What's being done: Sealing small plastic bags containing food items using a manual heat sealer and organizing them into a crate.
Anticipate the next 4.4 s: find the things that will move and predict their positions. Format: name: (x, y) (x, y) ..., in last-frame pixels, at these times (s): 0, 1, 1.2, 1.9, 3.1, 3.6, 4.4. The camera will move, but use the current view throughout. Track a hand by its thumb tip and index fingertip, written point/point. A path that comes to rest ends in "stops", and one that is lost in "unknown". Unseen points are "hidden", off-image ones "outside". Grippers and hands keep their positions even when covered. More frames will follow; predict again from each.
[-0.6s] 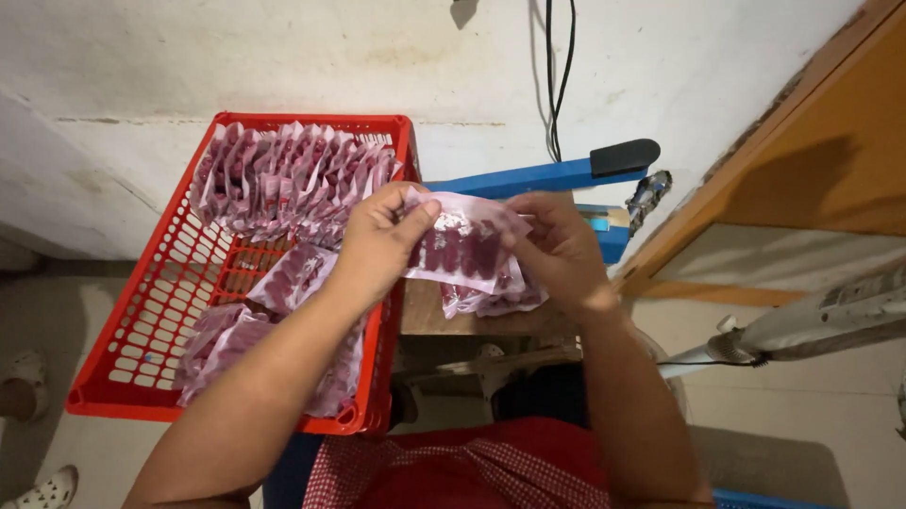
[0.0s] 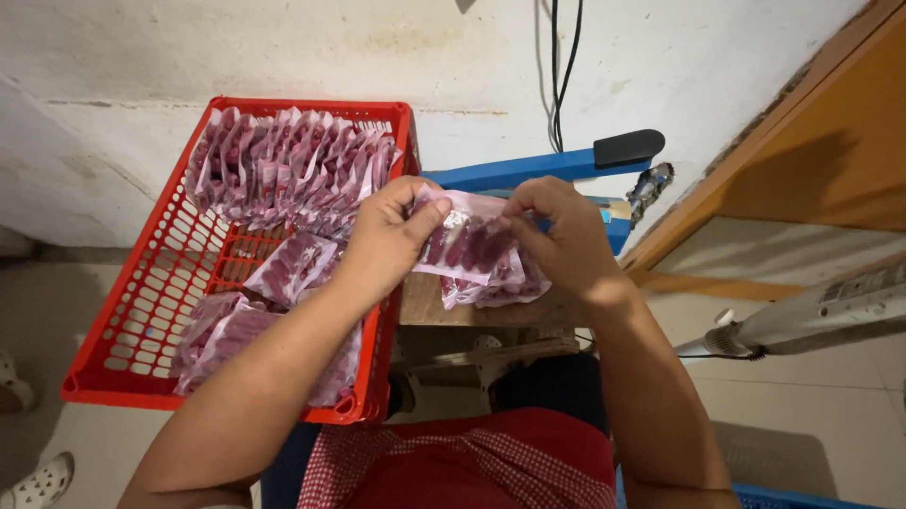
clear plastic bag of red sausages: (466, 239) (478, 237) (485, 235) (519, 239) (537, 237) (541, 242) (522, 226)
blue heat sealer lever with black handle: (545, 167) (545, 167) (545, 167) (545, 167) (537, 188) (536, 190) (563, 162)
left hand: (446, 206)/(445, 201) (447, 196)/(441, 191) (452, 195)/(448, 192) (479, 200)/(483, 214) (585, 162)/(586, 167) (591, 159)/(576, 174) (600, 81)/(571, 108)
right hand: (505, 219)/(506, 211) (565, 206)/(569, 174) (502, 253)/(509, 220) (530, 232)/(527, 227) (540, 224)/(535, 222) (538, 233)/(541, 219) (535, 228)/(533, 225)

